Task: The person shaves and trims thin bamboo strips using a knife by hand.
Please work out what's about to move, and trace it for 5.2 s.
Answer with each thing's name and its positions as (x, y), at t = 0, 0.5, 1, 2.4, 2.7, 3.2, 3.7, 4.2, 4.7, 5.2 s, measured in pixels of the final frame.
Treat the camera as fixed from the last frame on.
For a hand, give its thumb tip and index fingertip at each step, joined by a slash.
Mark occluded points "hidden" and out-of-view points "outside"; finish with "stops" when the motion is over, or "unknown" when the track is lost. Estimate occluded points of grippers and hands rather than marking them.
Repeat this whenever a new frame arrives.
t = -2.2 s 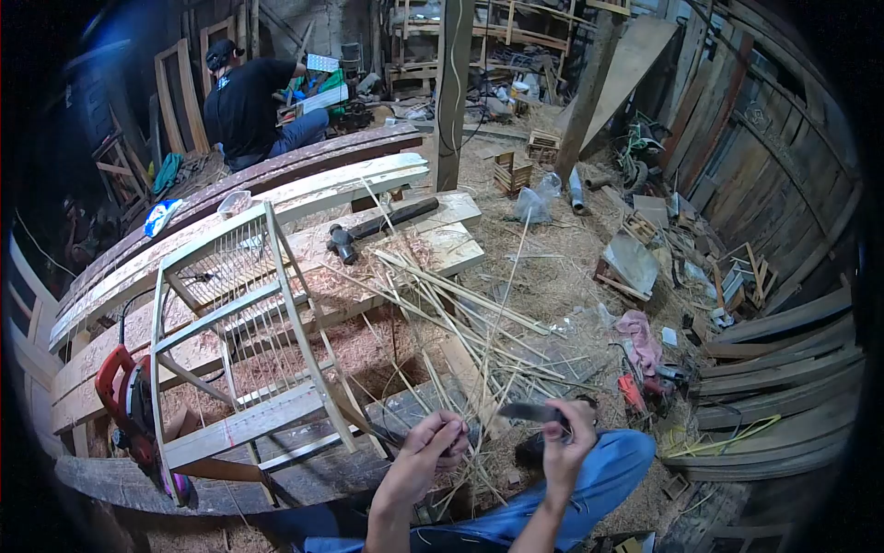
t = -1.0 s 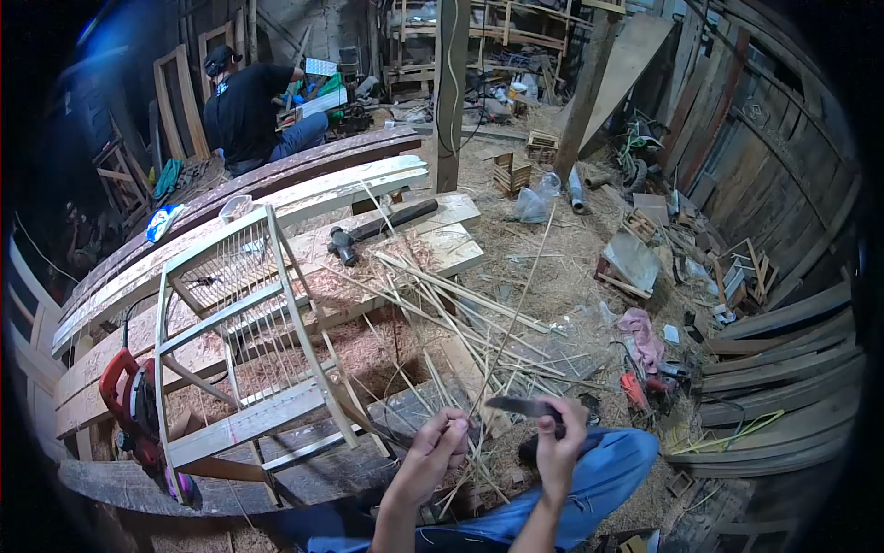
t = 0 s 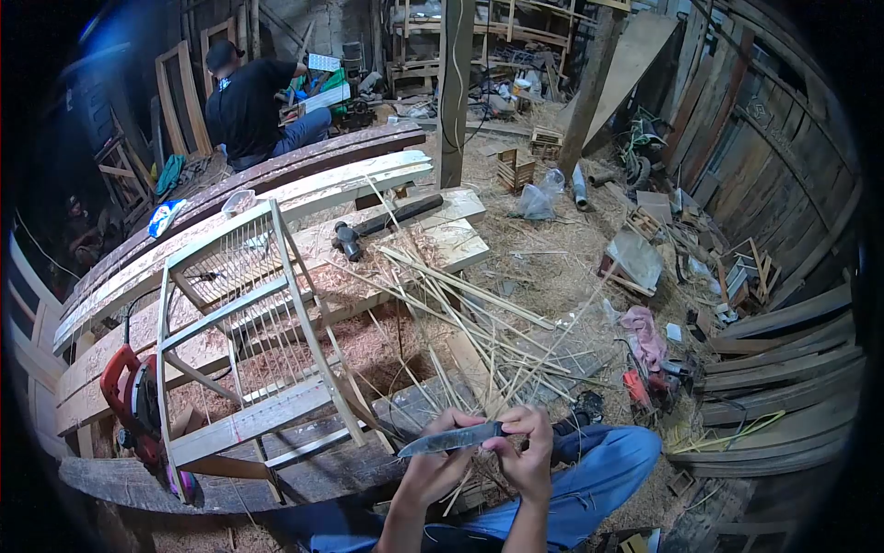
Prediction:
knife with black handle: (467, 437) (478, 432) (567, 392) (513, 406) (497, 407) (482, 404) (486, 403) (522, 388) (480, 399) (531, 386)
thin bamboo strip: (544, 359) (539, 365) (498, 392) (496, 315) (532, 333) (555, 365) (548, 351) (544, 370) (508, 346) (540, 374)
left hand: (479, 430)/(478, 420) (476, 436)/(478, 425) (454, 429)/(454, 424) (456, 408)/(456, 398) (469, 415)/(466, 406) (487, 424)/(482, 419) (481, 428)/(481, 427) (491, 436)/(488, 436) (483, 422)/(485, 423) (501, 440)/(495, 437)
right hand: (476, 439)/(509, 425) (490, 434)/(526, 423) (561, 406)/(581, 412) (523, 416)/(555, 413) (507, 416)/(539, 413) (496, 415)/(525, 416) (500, 414)/(525, 414) (534, 403)/(559, 404) (498, 415)/(521, 410) (542, 404)/(563, 405)

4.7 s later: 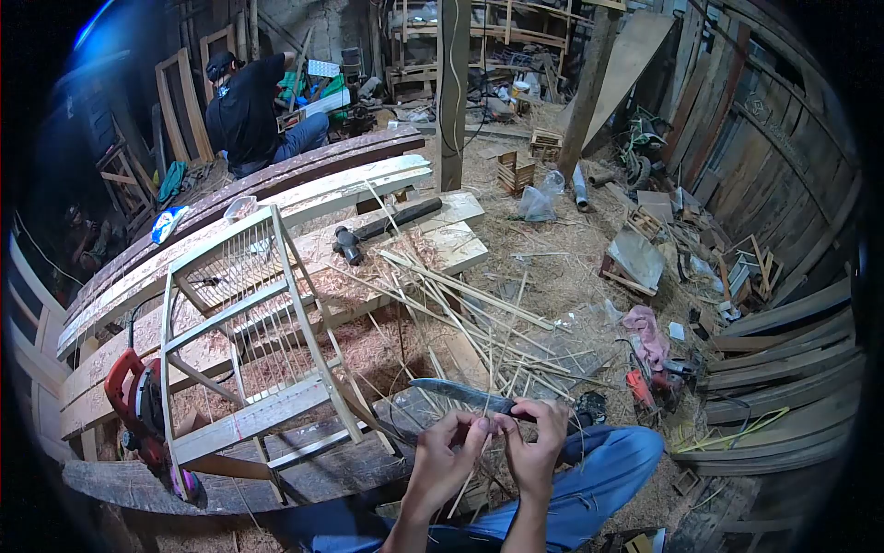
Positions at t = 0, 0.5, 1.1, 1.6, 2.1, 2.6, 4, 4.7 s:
knife with black handle: (478, 398) (529, 386) (477, 400) (498, 397) (530, 384) (540, 382) (563, 368) (518, 361)
thin bamboo strip: (506, 346) (537, 373) (494, 356) (526, 371) (534, 384) (533, 390) (519, 388) (508, 402)
left hand: (481, 421)/(483, 422) (499, 439)/(493, 437) (483, 419)/(479, 419) (487, 425)/(483, 427) (483, 428)/(478, 431) (481, 437)/(473, 439) (471, 416)/(476, 400) (484, 418)/(483, 405)
right hand: (496, 415)/(519, 409) (540, 403)/(561, 404) (499, 415)/(522, 411) (517, 412)/(543, 411) (541, 404)/(564, 404) (552, 401)/(573, 403) (561, 397)/(568, 400) (491, 408)/(495, 405)

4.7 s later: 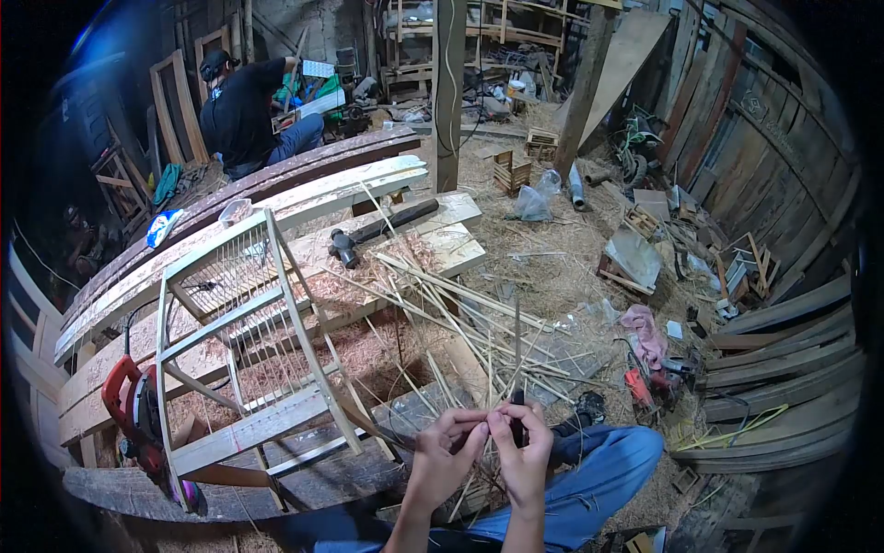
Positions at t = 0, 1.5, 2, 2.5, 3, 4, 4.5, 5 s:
knife with black handle: (518, 366) (601, 402) (581, 371) (532, 388) (524, 414) (535, 379) (505, 402) (475, 424)
thin bamboo strip: (508, 408) (527, 402) (515, 415) (505, 413) (501, 421) (489, 408) (486, 395) (497, 390)
left hand: (485, 424)/(483, 411) (476, 427)/(475, 419) (482, 427)/(484, 417) (470, 411)/(457, 387) (493, 422)/(490, 414) (456, 411)/(464, 404) (465, 414)/(477, 406) (477, 427)/(481, 407)
right hand: (492, 414)/(495, 411) (591, 395)/(602, 391) (544, 412)/(547, 399) (533, 429)/(538, 414) (501, 433)/(507, 420) (509, 428)/(512, 418) (522, 424)/(529, 408) (501, 430)/(508, 421)

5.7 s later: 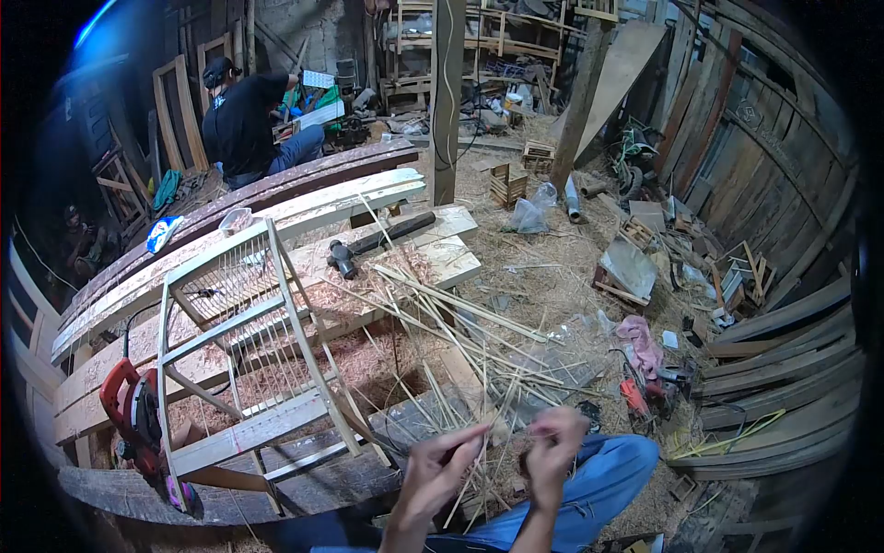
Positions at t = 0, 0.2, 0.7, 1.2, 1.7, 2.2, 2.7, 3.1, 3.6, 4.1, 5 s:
knife with black handle: (540, 430) (578, 397) (464, 440) (474, 439) (527, 409) (461, 444) (482, 438) (477, 444) (472, 454) (482, 444) (468, 449)
thin bamboo strip: (508, 394) (492, 403) (509, 398) (520, 374) (509, 387) (508, 395) (511, 392) (512, 392) (528, 391) (540, 375) (509, 393)
left hand: (474, 442)/(481, 431) (451, 437)/(458, 419) (465, 440)/(469, 422) (470, 442)/(471, 426) (463, 430)/(466, 417) (475, 444)/(476, 426) (475, 446)/(482, 436) (479, 443)/(485, 437) (483, 452)/(485, 438) (487, 452)/(483, 442) (477, 442)/(481, 436)
right hand: (541, 419)/(550, 416) (589, 406)/(595, 409) (477, 444)/(500, 434) (485, 440)/(510, 431) (539, 418)/(553, 418) (472, 446)/(499, 434) (496, 438)/(523, 430) (491, 443)/(519, 433) (480, 456)/(513, 441) (494, 447)/(524, 437) (476, 450)/(506, 438)

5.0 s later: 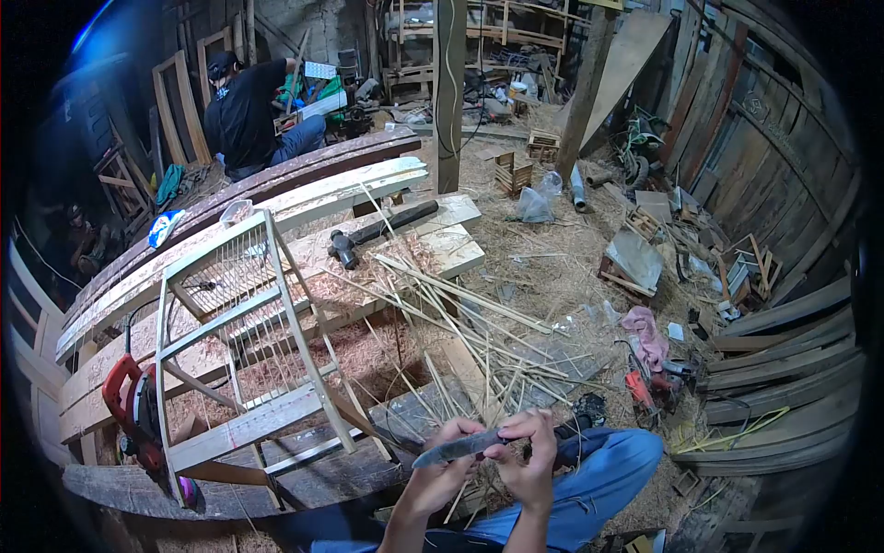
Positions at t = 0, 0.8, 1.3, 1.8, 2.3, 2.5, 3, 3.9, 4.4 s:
knife with black handle: (468, 445) (482, 438) (471, 440) (507, 433) (504, 439) (546, 413) (472, 437) (490, 436) (500, 423)
thin bamboo strip: (511, 387) (513, 386) (508, 390) (504, 394) (508, 394) (509, 392) (506, 393) (529, 389) (509, 392)
left hand: (478, 438)/(482, 431) (483, 444)/(488, 427) (477, 441)/(487, 419) (478, 450)/(487, 438) (485, 453)/(490, 449) (478, 450)/(488, 431) (471, 436)/(478, 416) (479, 447)/(487, 424) (474, 439)/(482, 425)
right hand: (477, 447)/(508, 434) (492, 440)/(524, 429) (479, 444)/(513, 432) (512, 434)/(543, 426) (511, 441)/(545, 432) (547, 422)/(570, 421) (482, 439)/(516, 430) (497, 434)/(530, 429) (526, 419)/(553, 420)

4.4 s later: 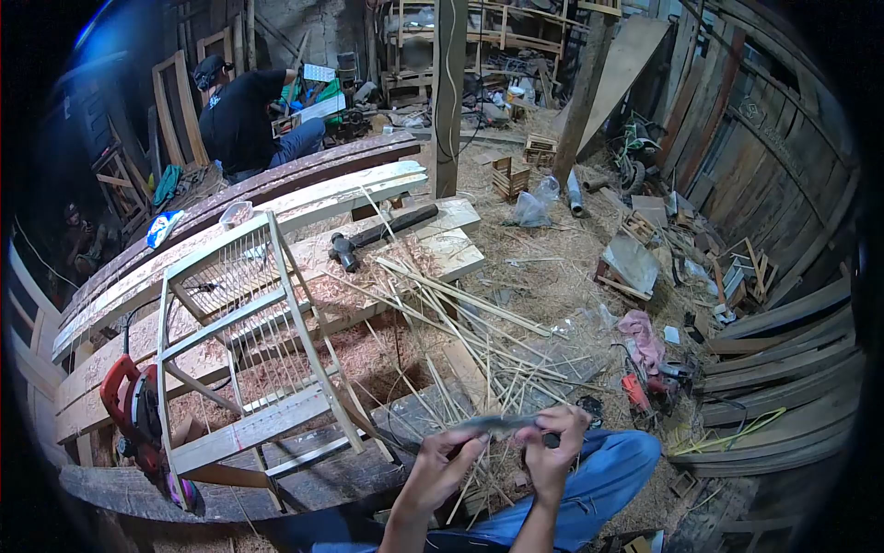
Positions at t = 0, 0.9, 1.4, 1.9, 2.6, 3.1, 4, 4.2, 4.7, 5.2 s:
knife with black handle: (503, 423) (482, 437) (473, 445) (481, 443) (575, 400) (554, 403) (548, 397) (541, 399) (482, 433) (486, 434)
thin bamboo strip: (511, 393) (512, 393) (510, 393) (511, 392) (520, 411) (509, 397) (507, 401) (512, 402) (510, 394) (510, 393)
left hand: (478, 439)/(485, 426) (481, 439)/(490, 417) (484, 441)/(494, 420) (484, 447)/(494, 424) (484, 457)/(496, 440) (472, 429)/(481, 416) (494, 433)/(497, 433) (503, 434)/(504, 437) (485, 436)/(495, 414) (482, 439)/(494, 419)
right hand: (528, 420)/(554, 420) (489, 441)/(520, 433) (483, 450)/(515, 435) (489, 448)/(522, 433) (575, 409)/(589, 412) (550, 406)/(559, 407) (515, 419)/(515, 417) (516, 422)/(515, 417) (502, 436)/(512, 412) (507, 436)/(520, 414)

